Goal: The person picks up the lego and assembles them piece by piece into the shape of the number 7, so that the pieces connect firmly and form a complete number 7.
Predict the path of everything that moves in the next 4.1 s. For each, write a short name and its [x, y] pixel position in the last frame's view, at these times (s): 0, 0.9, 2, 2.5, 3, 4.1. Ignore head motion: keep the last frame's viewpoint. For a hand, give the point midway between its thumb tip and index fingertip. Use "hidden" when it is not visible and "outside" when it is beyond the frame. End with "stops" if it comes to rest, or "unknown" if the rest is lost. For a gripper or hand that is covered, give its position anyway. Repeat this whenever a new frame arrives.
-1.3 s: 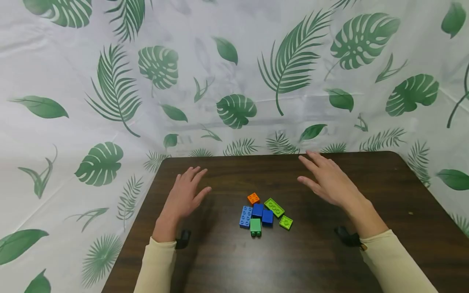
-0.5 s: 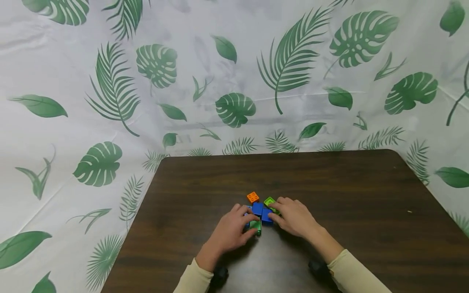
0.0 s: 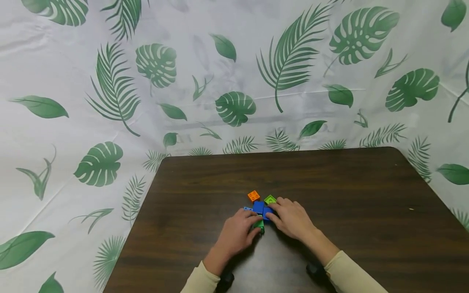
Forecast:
dark blue square lego brick: [267, 214] [269, 214] [260, 211] [259, 211] stops
left hand: [264, 224] [263, 218] [258, 219] [256, 216] [256, 218] [260, 218]
right hand: [269, 211] [270, 214] [261, 214] [259, 212] stops

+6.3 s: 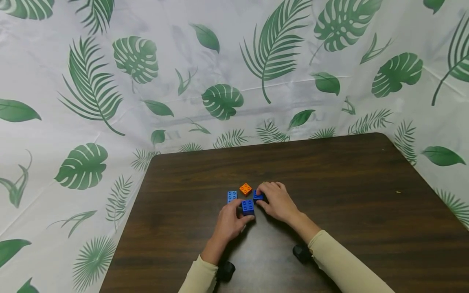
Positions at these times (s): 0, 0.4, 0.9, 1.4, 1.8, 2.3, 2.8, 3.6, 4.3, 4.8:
dark blue square lego brick: [258, 196] [256, 189] [249, 195] [247, 200] stops
left hand: [253, 211] [253, 211] [253, 211] [253, 212] [253, 212] [256, 207] [252, 197] [252, 199] [253, 200] [254, 202]
right hand: [259, 198] [257, 190] [249, 194] [247, 201] [245, 203] [245, 202] [246, 202] [246, 202] [271, 188] [272, 192]

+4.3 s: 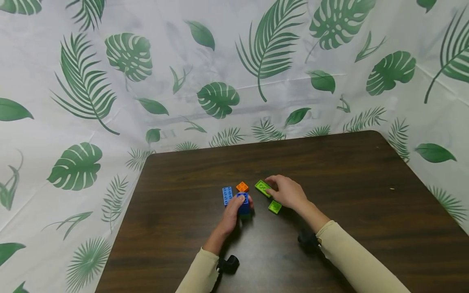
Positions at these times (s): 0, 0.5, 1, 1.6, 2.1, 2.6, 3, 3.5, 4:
long lime green lego plate: [264, 189] [264, 188] [265, 182] [243, 185] [236, 197] stops
left hand: [250, 198] [251, 201] [256, 205] [257, 205] [256, 203] [255, 204] [251, 200] [247, 196] [246, 197]
right hand: [267, 186] [269, 190] [267, 185] [250, 188] [243, 200] stops

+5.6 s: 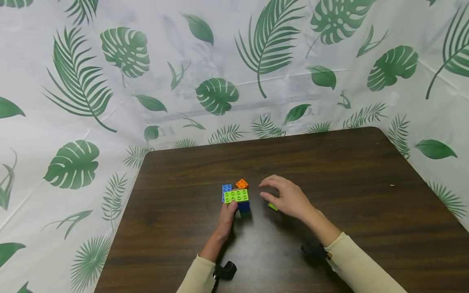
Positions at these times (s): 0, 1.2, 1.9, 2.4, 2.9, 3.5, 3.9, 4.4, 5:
small lime green square lego plate: [273, 207] [270, 219] [261, 229] [242, 232] [233, 226] [217, 199] [218, 197] stops
long light blue lego brick: [226, 190] [226, 190] [226, 190] [226, 190] [226, 190] [226, 190] [226, 190] [233, 186] [234, 172]
left hand: [241, 197] [229, 198] [226, 212] [246, 231] [238, 227] [221, 199] [220, 196] stops
right hand: [261, 193] [268, 220] [262, 229] [247, 233] [250, 232] [248, 187] [237, 192] [240, 192] [244, 179]

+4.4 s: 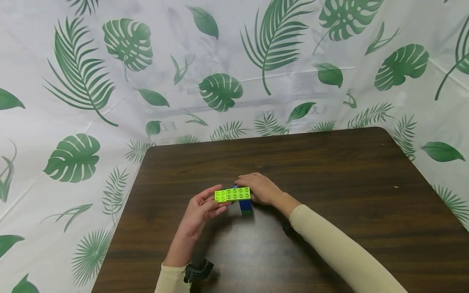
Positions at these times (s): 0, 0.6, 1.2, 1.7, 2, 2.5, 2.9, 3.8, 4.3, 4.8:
long light blue lego brick: [236, 186] [239, 172] [225, 189] [223, 191] [224, 192] stops
left hand: [223, 193] [223, 191] [222, 190] [217, 185] [219, 186] [221, 187] stops
right hand: [242, 190] [247, 177] [235, 192] [234, 194] [234, 183] [231, 185] [230, 185] [231, 186] [233, 185] [249, 182]

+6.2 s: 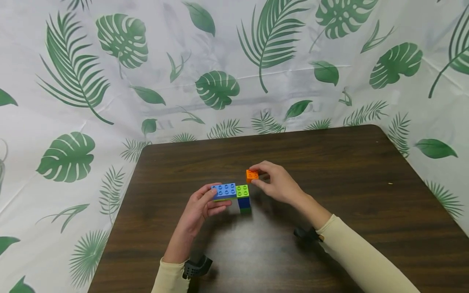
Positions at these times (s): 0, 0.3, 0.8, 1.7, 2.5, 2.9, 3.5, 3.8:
green square lego brick: [245, 210] [245, 210] [245, 210] [245, 210] [245, 210] [246, 210] [252, 218] [258, 219]
dark blue square lego brick: [245, 206] [245, 206] [245, 206] [245, 206] [245, 206] [246, 206] [251, 209] [256, 209]
dark blue square lego brick: [244, 200] [244, 200] [244, 200] [244, 200] [244, 200] [245, 201] [249, 200] [253, 198]
small lime green square lego plate: [219, 200] [219, 200] [219, 200] [219, 200] [219, 200] [222, 201] [225, 197] [228, 195]
orange square lego brick: [252, 175] [246, 182] [243, 188] [243, 189] [243, 189] [243, 188] [247, 184] [248, 181]
right hand: [253, 177] [247, 184] [244, 192] [243, 191] [244, 191] [244, 191] [251, 183] [255, 182]

